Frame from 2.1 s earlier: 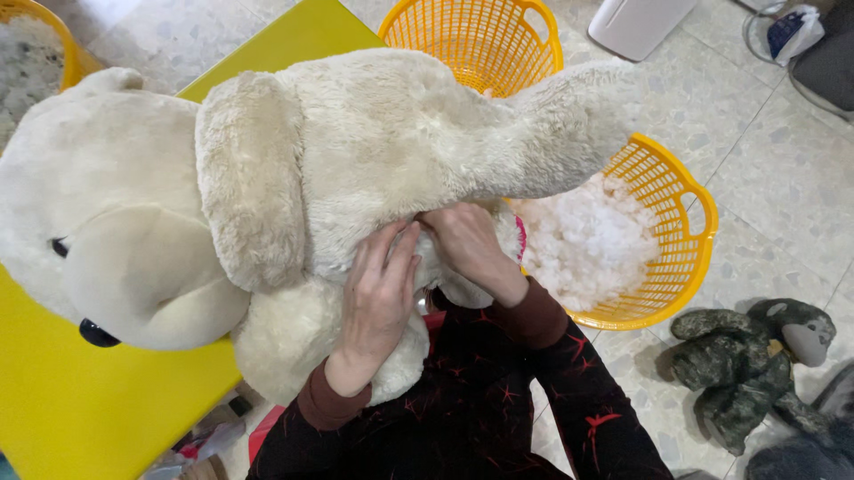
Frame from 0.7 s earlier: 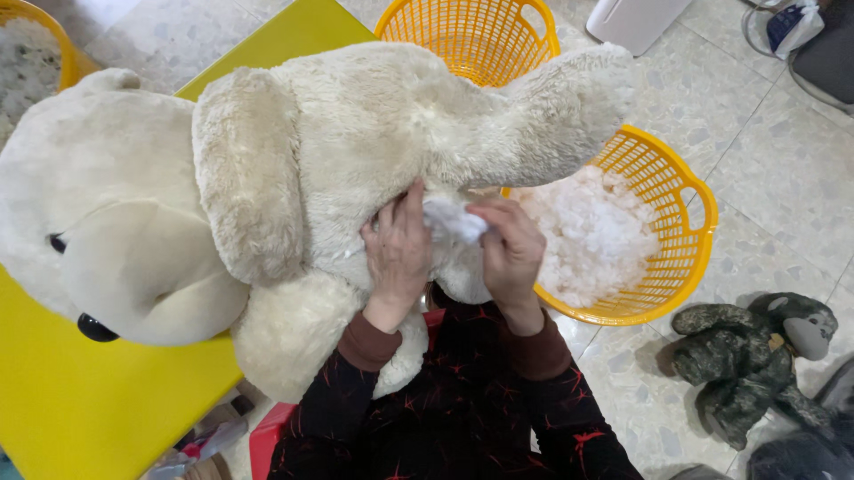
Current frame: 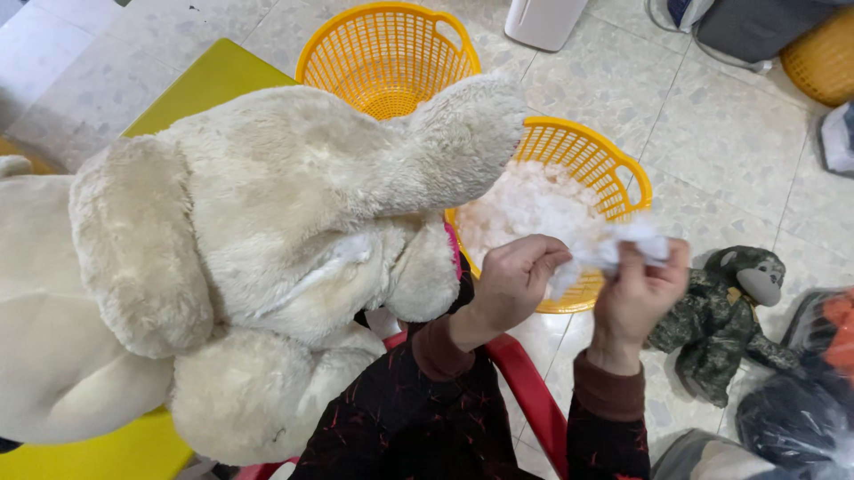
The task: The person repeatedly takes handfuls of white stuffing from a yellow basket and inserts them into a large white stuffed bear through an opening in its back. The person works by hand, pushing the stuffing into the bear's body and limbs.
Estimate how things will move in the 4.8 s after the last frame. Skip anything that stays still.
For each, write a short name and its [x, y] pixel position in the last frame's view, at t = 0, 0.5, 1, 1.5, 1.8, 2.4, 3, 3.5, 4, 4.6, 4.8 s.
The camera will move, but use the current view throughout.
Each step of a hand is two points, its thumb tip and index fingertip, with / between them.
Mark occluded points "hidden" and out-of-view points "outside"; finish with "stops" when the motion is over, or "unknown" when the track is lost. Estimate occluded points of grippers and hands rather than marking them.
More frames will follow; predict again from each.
large white stuffed bear: [213, 253] [213, 253] [213, 253] [213, 253] [213, 253] [213, 253] [216, 252] [208, 257] [222, 260] [225, 254] [226, 213]
handful of white stuffing: [624, 248] [639, 254] [646, 277] [648, 282] [725, 284] hidden hidden hidden hidden hidden hidden
handful of white stuffing: hidden hidden hidden hidden hidden hidden hidden [334, 258] [355, 251] [505, 215] [552, 225]
left hand: [559, 253]/[559, 251] [606, 248]/[605, 223] [614, 194]/[616, 183] [639, 283]/[638, 276] [596, 235]/[595, 232] [454, 329]/[459, 310] [336, 315]/[320, 308] [336, 307]/[285, 268] [345, 278]/[329, 241] [330, 267]/[332, 252] [420, 282]/[417, 265]
right hand: [630, 238]/[647, 249] [639, 254]/[641, 257] [638, 281]/[639, 284] [643, 283]/[646, 275] [723, 285]/[728, 273] [491, 244]/[496, 224] [318, 268]/[327, 252] [359, 250]/[356, 247] [361, 260]/[362, 245] [532, 213]/[541, 196] [574, 233]/[593, 208]

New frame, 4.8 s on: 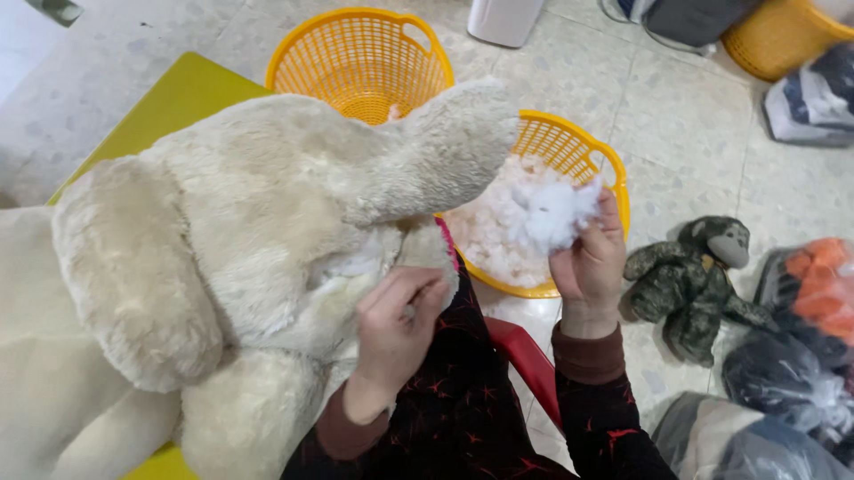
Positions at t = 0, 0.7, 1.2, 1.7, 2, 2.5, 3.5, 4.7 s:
handful of white stuffing: [554, 213] [666, 264] [607, 267] [607, 276] [588, 272] [681, 247] hidden hidden
left hand: [438, 286]/[433, 269] [539, 219]/[535, 209] [583, 266]/[585, 243] [548, 217]/[552, 193] [579, 285]/[577, 268] [556, 210]/[566, 196] [414, 353]/[390, 318] [342, 285]/[343, 261]
right hand: [575, 219]/[591, 193] [660, 275]/[675, 254] [608, 280]/[614, 256] [607, 279]/[609, 262] [590, 280]/[593, 264] [680, 236]/[685, 230] [334, 279]/[334, 266] [461, 252]/[460, 243]

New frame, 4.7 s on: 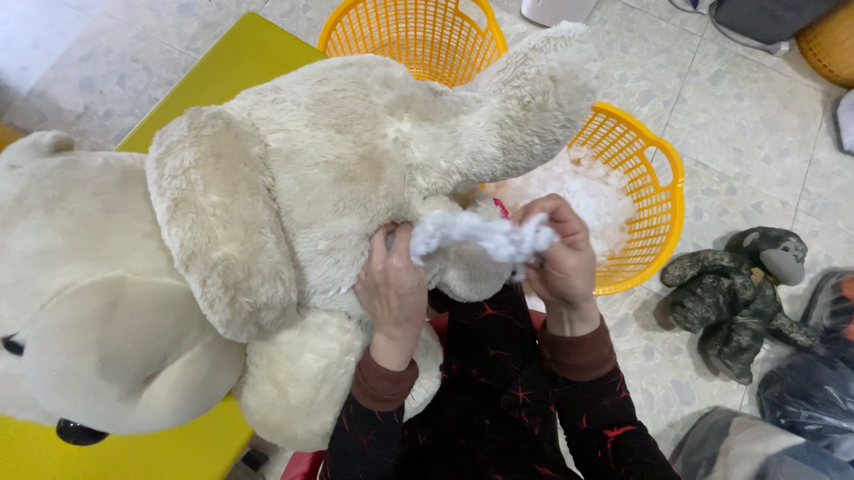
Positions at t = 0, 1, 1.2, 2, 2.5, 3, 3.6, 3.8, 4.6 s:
large white stuffed bear: [291, 227] [350, 171] [350, 171] [350, 171] [350, 171] [350, 171] [350, 171] [350, 171] [279, 221]
handful of white stuffing: [487, 236] [667, 244] [674, 271] [678, 267] [649, 268] [730, 262] hidden hidden hidden
left hand: [401, 246]/[405, 223] [649, 228]/[655, 223] [617, 189]/[623, 178] [648, 196]/[657, 188] [643, 240]/[644, 235] [644, 204]/[646, 164] [603, 198]/[629, 164] [583, 262]/[597, 209] [383, 271]/[367, 249]
right hand: [532, 229]/[533, 220] [669, 257]/[676, 251] [679, 268]/[686, 260] [682, 263]/[681, 249] [653, 273]/[651, 261] [735, 264]/[745, 254] [683, 194]/[708, 179] [605, 235]/[643, 196] [376, 262]/[373, 233]

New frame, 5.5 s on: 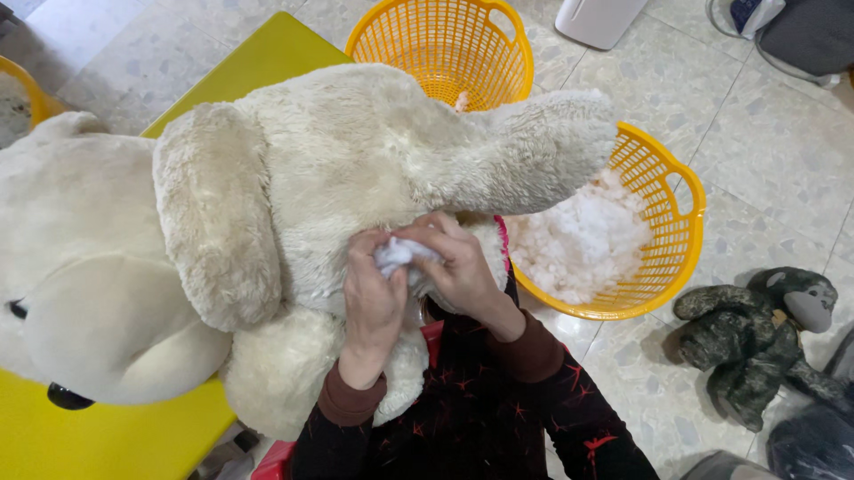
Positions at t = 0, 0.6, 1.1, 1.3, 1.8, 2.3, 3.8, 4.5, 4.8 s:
large white stuffed bear: [280, 229] [270, 230] [289, 212] stops
handful of white stuffing: [403, 255] [534, 220] [613, 236] [689, 265] [785, 349] [729, 296] [678, 291] [677, 299] [678, 298]
left hand: [399, 261]/[382, 238] [373, 256]/[382, 247] [586, 257]/[600, 240] [667, 290]/[689, 276] [725, 254]/[719, 248] [688, 291]/[672, 254] [650, 286]/[650, 266] [680, 233]/[680, 208] [667, 270]/[683, 266]
right hand: [419, 259]/[406, 230] [566, 183]/[568, 173] [645, 253]/[652, 229] [695, 279]/[701, 248] [807, 360]/[778, 345] [744, 306]/[745, 286] [692, 300]/[685, 283] [685, 302]/[686, 297] [671, 299]/[675, 301]

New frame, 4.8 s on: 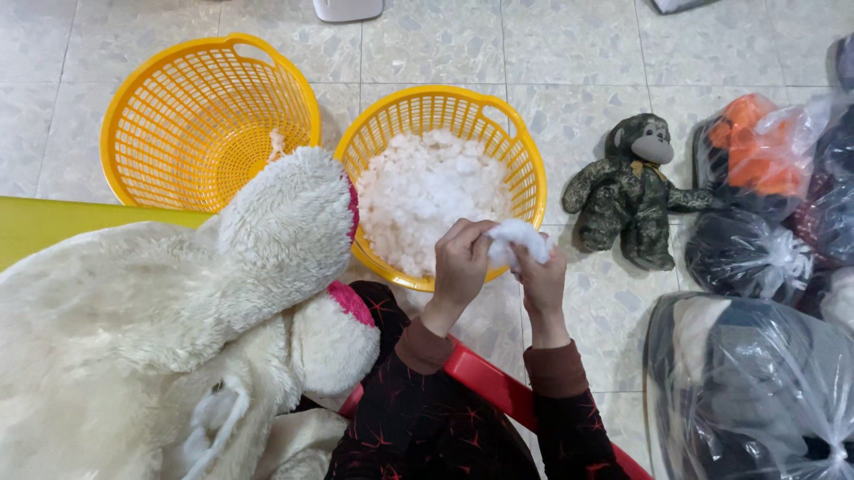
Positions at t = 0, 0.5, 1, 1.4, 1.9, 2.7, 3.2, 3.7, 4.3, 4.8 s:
large white stuffed bear: [100, 367] [100, 367] [100, 367] [100, 367] [100, 367] [100, 367] [100, 367] [106, 386] [109, 427] [79, 458]
handful of white stuffing: [516, 243] [530, 247] [527, 238] [520, 233] [535, 231] [545, 178] hidden hidden hidden hidden
left hand: [486, 232]/[495, 220] [470, 194]/[456, 170] [438, 175]/[432, 159] [512, 243]/[505, 233] [475, 213]/[449, 183] [439, 232]/[429, 224] [310, 369]/[183, 320] outside [199, 406]/[185, 410] [168, 451]/[136, 438]
right hand: [517, 241]/[521, 240] [535, 234]/[526, 229] [523, 234]/[526, 225] [528, 227]/[526, 221] [536, 226]/[534, 225] [517, 178]/[527, 173] [439, 185]/[450, 168] [208, 386]/[162, 387] [243, 376]/[226, 353] [216, 355]/[210, 358]

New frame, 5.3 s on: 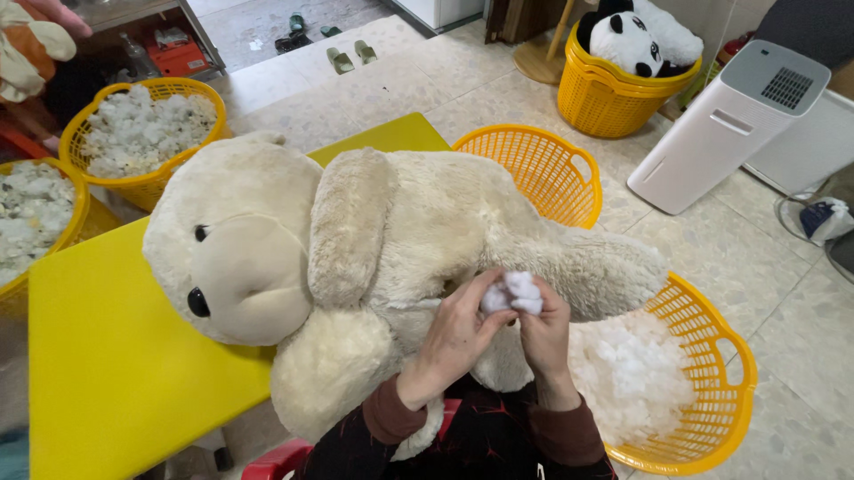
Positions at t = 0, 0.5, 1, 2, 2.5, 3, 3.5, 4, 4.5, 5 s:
handful of white stuffing: [514, 293] [650, 383] [717, 421] [744, 407] hidden hidden hidden hidden hidden hidden
left hand: [515, 314]/[500, 269] [648, 406]/[657, 356] [708, 421]/[704, 412] [716, 371]/[719, 368] [592, 430]/[588, 404] [460, 297]/[461, 294] [463, 278]/[470, 264] [489, 299]/[493, 299] [489, 291]/[492, 295] [452, 304]/[449, 285]
right hand: [513, 295]/[509, 275] [674, 382]/[667, 365] [728, 419]/[736, 412] [761, 447]/[794, 441] [693, 360]/[702, 345] [502, 311]/[517, 288] [545, 321]/[547, 328] [541, 322]/[537, 317] [537, 316]/[542, 317] [526, 309]/[540, 317]

